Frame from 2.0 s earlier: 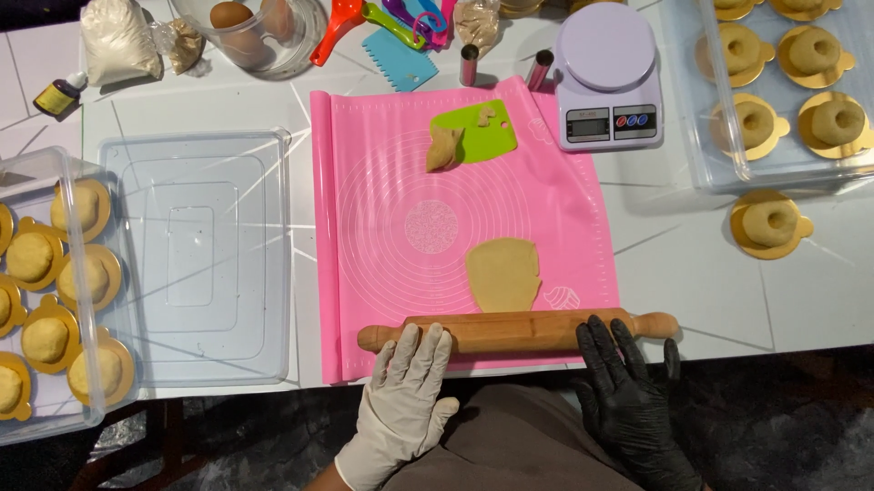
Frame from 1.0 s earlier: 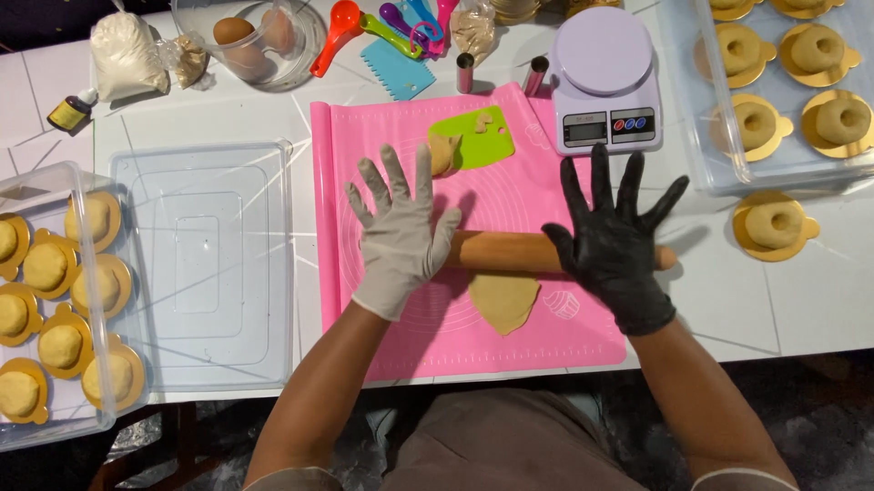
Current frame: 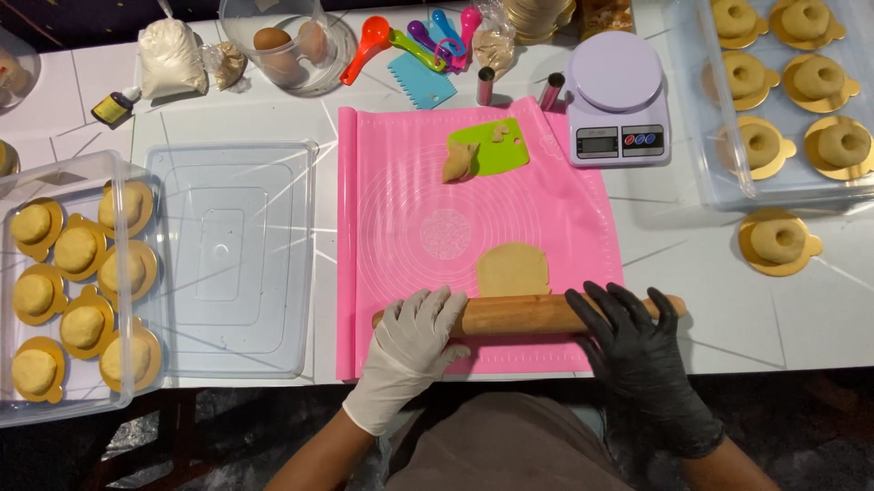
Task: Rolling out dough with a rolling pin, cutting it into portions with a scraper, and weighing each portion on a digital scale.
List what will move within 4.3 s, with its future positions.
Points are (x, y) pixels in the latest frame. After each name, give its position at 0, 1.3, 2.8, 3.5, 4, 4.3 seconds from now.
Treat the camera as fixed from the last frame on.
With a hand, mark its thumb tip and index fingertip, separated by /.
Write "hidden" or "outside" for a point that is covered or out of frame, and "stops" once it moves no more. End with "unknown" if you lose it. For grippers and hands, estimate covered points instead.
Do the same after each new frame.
wooden rolling pin: (529, 315) (520, 204) (385, 179) (374, 188) stops
small piece of pale yellow dough: (513, 282) (503, 302) (523, 311) (519, 263) stops
left hand: (464, 354)/(456, 299) (454, 237)/(450, 188) (381, 257)/(358, 247) (386, 256)/(345, 238) (379, 258)/(341, 242) (388, 258)/(340, 234)
right hand: (581, 331)/(574, 292) (519, 295)/(519, 289) (525, 325)/(518, 311) (529, 266)/(518, 238) (521, 278)/(522, 247) (521, 279)/(507, 251)

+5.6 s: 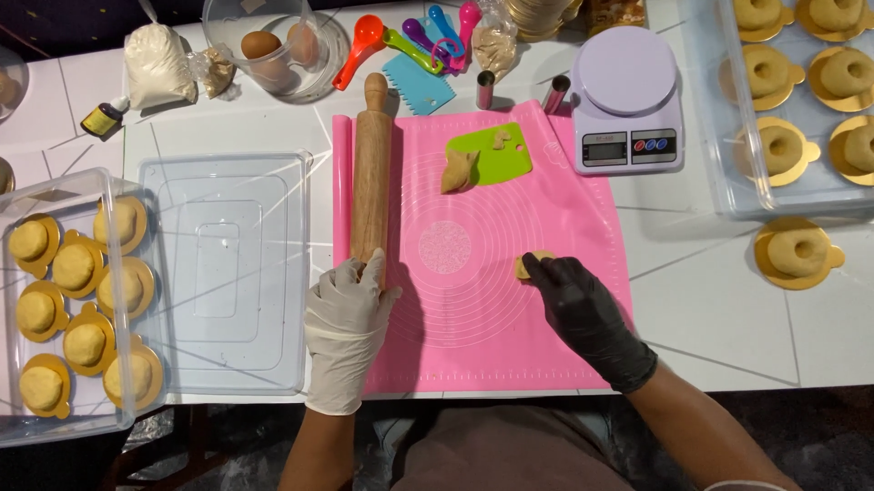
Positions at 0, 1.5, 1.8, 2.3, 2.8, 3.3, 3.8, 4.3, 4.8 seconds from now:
right hand: (529, 281)/(521, 258) (532, 274)/(535, 267) (526, 281)/(533, 268) (534, 287)/(532, 274) (532, 277)/(530, 269) (538, 286)/(535, 275) (523, 280)/(519, 258) (515, 296)/(504, 248) (540, 281)/(525, 267)

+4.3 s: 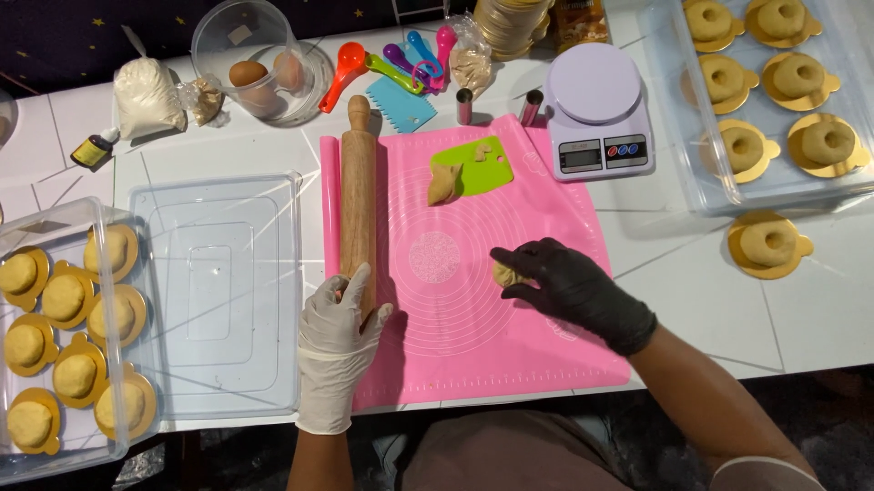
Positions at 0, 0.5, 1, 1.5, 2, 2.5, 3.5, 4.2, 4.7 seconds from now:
right hand: (504, 298)/(491, 252) (527, 282)/(512, 270) (515, 287)/(511, 280) (510, 287)/(509, 278) (504, 279)/(507, 267) (520, 282)/(510, 271) (505, 297)/(490, 274) (500, 286)/(494, 284) (483, 289)/(480, 284)

